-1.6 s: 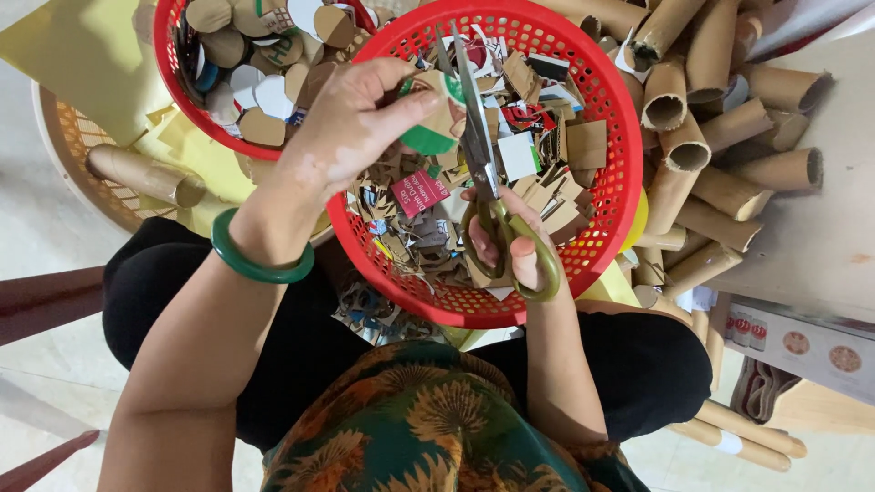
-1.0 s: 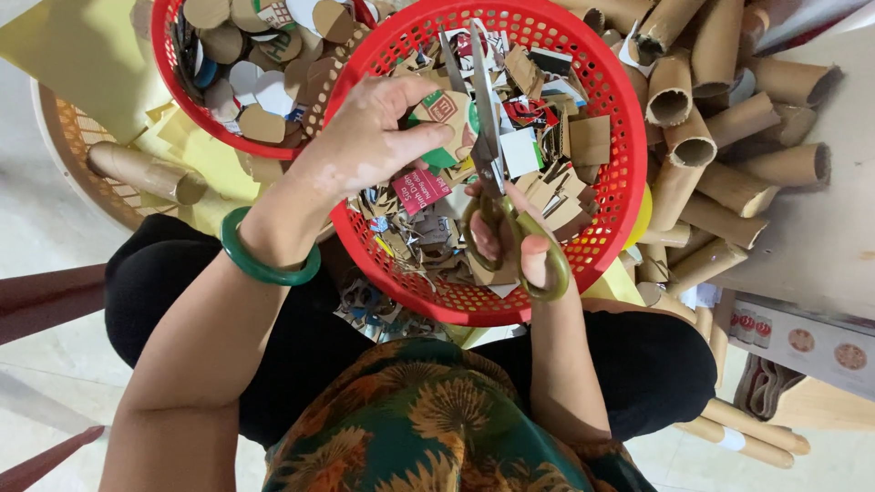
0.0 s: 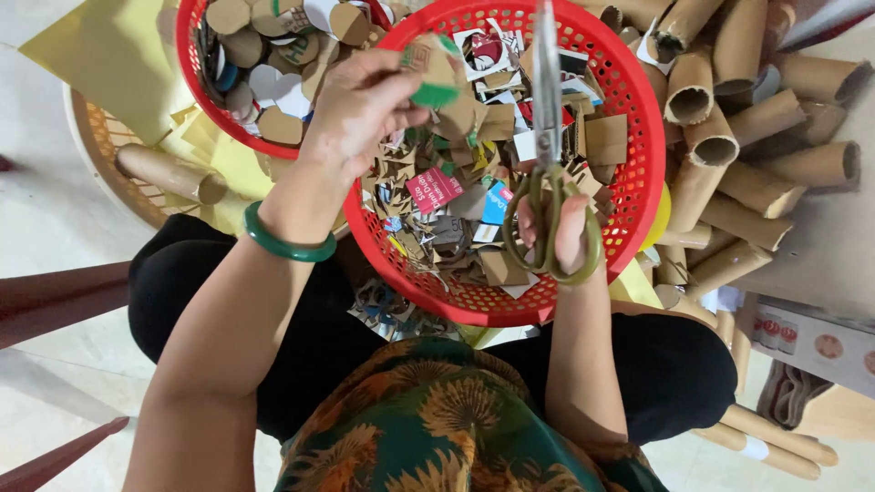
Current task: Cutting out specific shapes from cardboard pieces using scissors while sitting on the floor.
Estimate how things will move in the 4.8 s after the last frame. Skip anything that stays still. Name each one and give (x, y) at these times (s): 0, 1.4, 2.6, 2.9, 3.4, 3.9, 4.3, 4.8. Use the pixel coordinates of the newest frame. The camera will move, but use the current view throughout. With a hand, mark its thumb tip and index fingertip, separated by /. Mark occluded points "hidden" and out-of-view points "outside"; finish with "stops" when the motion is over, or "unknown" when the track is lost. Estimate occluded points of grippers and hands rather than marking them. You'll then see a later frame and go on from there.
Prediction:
olive-handled scissors: (550, 161) (507, 175) (506, 172) stops
plain brown cardboard piece: hidden (468, 111) (450, 110) (450, 119) (452, 118) (445, 105) (441, 114) (452, 109)
left hand: (419, 84)/(421, 71) (473, 108)/(465, 72) (455, 99)/(453, 72) (456, 111)/(456, 84) (464, 108)/(456, 72) (458, 90)/(455, 62) (458, 99)/(434, 61) (467, 122)/(466, 84)
right hand: (587, 198)/(522, 172) (544, 231)/(486, 160) (566, 238)/(480, 169) (553, 242)/(480, 176) (552, 237)/(477, 176) (545, 232)/(477, 182) (543, 242)/(476, 177) (548, 238)/(477, 169)

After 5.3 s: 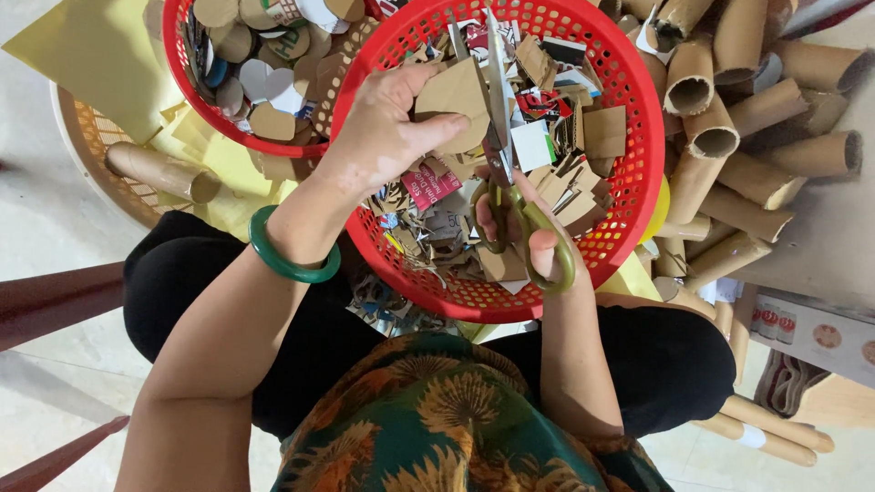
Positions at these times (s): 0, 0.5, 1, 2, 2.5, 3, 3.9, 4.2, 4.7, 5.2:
olive-handled scissors: (503, 169) (504, 169) (502, 169) (506, 166) (501, 169) (514, 160) (550, 148) (522, 156) (496, 170) (492, 171)
plain brown cardboard piece: (453, 108) (451, 118) (449, 113) (457, 106) (450, 115) (434, 83) hidden hidden hidden hidden
plain brown cardboard piece: hidden hidden hidden hidden hidden hidden (441, 130) (446, 88) (450, 96) (449, 101)
left hand: (462, 122)/(463, 88) (456, 125)/(467, 98) (445, 110)/(439, 77) (455, 116)/(461, 96) (441, 112)/(445, 91) (416, 82)/(419, 75) (425, 132)/(429, 128) (428, 85)/(425, 79) (443, 96)/(436, 80) (455, 111)/(445, 85)
right hand: (557, 243)/(481, 169) (562, 241)/(478, 174) (558, 241)/(477, 175) (562, 224)/(483, 176) (559, 232)/(480, 172) (550, 210)/(494, 178) (567, 174)/(528, 152) (550, 201)/(492, 164) (530, 234)/(478, 150) (516, 237)/(471, 163)

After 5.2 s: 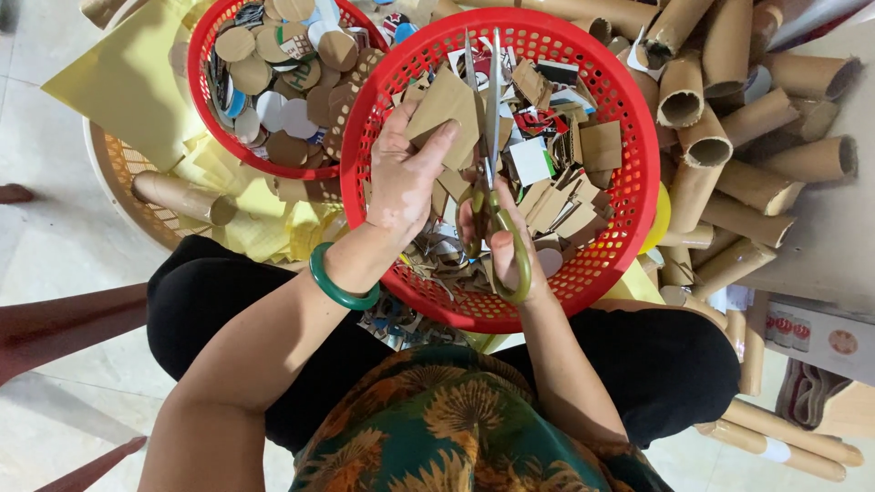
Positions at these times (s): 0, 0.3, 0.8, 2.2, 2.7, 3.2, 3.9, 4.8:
plain brown cardboard piece: (446, 118) (438, 109) (440, 120) (434, 112) (434, 131) (436, 113) (448, 139) (442, 134)
left hand: (451, 126)/(441, 103) (444, 122)/(436, 91) (446, 122)/(438, 97) (437, 101)/(419, 83) (441, 111)/(428, 91) (450, 128)/(448, 107) (462, 155)/(462, 125) (454, 138)/(457, 122)
right hand: (511, 241)/(470, 175) (528, 243)/(474, 178) (543, 241)/(482, 188) (527, 230)/(480, 191) (535, 246)/(465, 181) (524, 244)/(463, 178) (538, 247)/(469, 182) (532, 247)/(469, 181)

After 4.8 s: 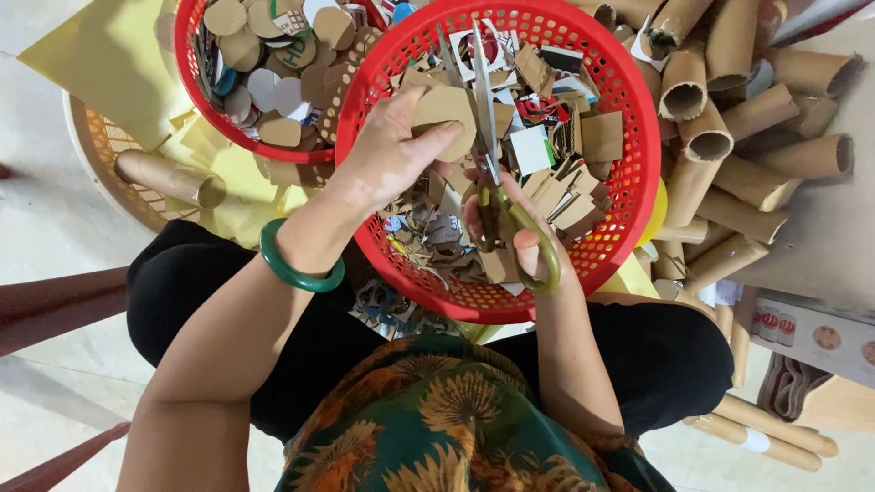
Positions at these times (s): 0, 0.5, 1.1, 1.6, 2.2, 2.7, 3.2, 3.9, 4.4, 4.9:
olive-handled scissors: (491, 171) (496, 173) (496, 175) (499, 177) (506, 170) (551, 144) (548, 153) (523, 157) (515, 167) (520, 165)
plain brown cardboard piece: hidden hidden hidden hidden hidden hidden (469, 139) (477, 71) (471, 91) (469, 92)
left hand: (456, 127)/(458, 110) (450, 116)/(458, 92) (438, 114)/(445, 99) (434, 110)/(432, 103) (437, 105)/(434, 96) (374, 42)/(374, 41) (453, 173)/(463, 130) (451, 99)/(473, 56) (473, 108)/(449, 42) (468, 112)/(440, 37)
right hand: (535, 242)/(469, 172) (541, 239)/(475, 182) (537, 234)/(475, 187) (548, 239)/(477, 193) (547, 223)/(486, 185) (576, 165)/(528, 149) (559, 173)/(526, 157) (571, 202)/(496, 151) (550, 232)/(494, 153) (554, 229)/(492, 168)

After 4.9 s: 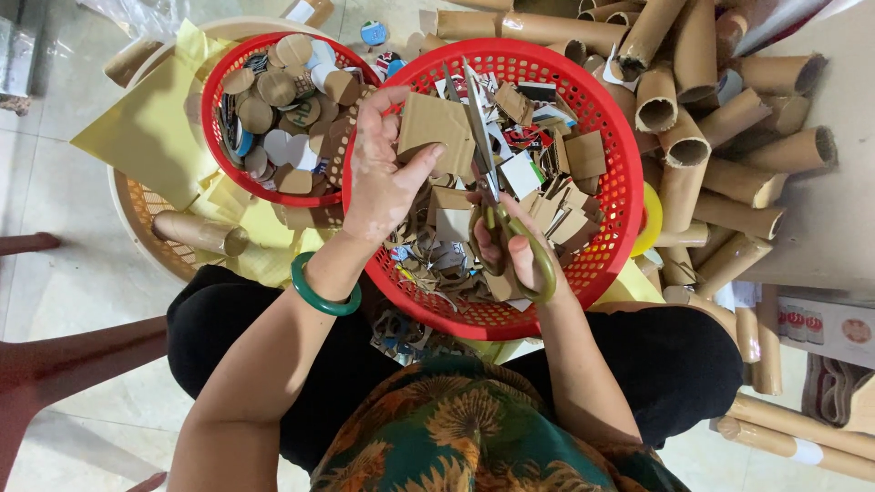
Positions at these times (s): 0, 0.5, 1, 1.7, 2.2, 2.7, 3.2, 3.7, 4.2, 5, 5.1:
olive-handled scissors: (491, 191) (494, 190) (486, 191) (480, 200) (473, 207) (480, 200) (491, 205) (527, 203) (541, 215) (525, 211) (518, 209)
plain brown cardboard piece: (437, 134) (447, 146) (424, 134) (422, 157) (425, 170) (420, 133) (447, 149) (478, 130) (490, 147) (474, 151) (474, 139)
left hand: (440, 151)/(406, 91) (445, 161)/(432, 97) (415, 145)/(401, 101) (435, 158)/(423, 124) (441, 177)/(413, 129) (425, 129)/(412, 120) (461, 160)/(460, 141) (494, 150)/(498, 128) (499, 171)/(496, 151) (483, 163)/(486, 153) (488, 142)/(490, 140)
right hand: (523, 245)/(471, 197) (544, 244)/(471, 193) (522, 250)/(468, 209) (517, 258)/(466, 210) (518, 260)/(460, 205) (504, 251)/(466, 207) (533, 266)/(473, 196) (572, 271)/(499, 206) (592, 278)/(508, 224) (567, 275)/(497, 221) (543, 262)/(487, 216)

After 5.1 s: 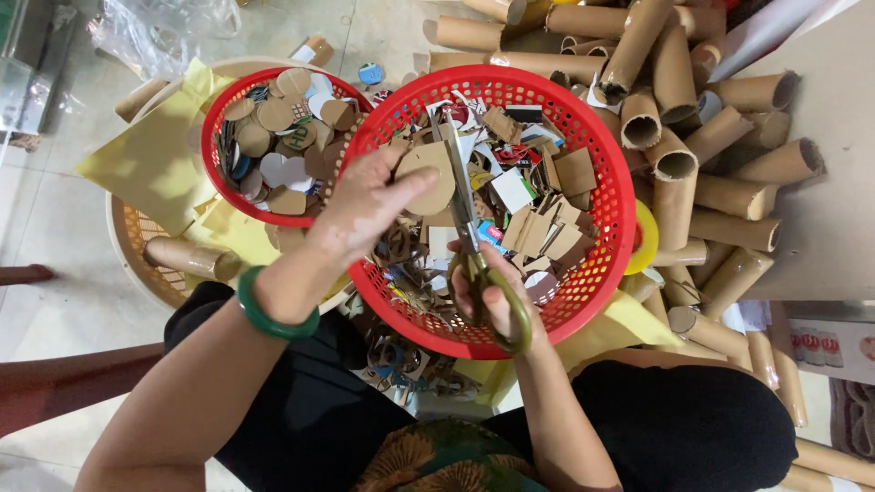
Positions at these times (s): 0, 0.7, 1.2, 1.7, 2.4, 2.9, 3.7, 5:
olive-handled scissors: (470, 242) (480, 243) (474, 243) (467, 242) (499, 224) (507, 225) (471, 236) (468, 242)
plain brown cardboard piece: (425, 179) (434, 194) (432, 207) (418, 201) (338, 122) (306, 139) stops
left hand: (437, 181)/(442, 179) (445, 204)/(452, 183) (443, 217)/(442, 186) (427, 209)/(432, 184) (353, 139)/(353, 131) (432, 264)/(446, 224) (435, 180)/(445, 174) (447, 213)/(439, 177)
right hand: (489, 292)/(448, 250) (509, 297)/(461, 249) (523, 295)/(449, 245) (506, 299)/(450, 251) (514, 247)/(480, 240) (515, 237)/(488, 230) (498, 288)/(461, 225) (500, 294)/(450, 239)

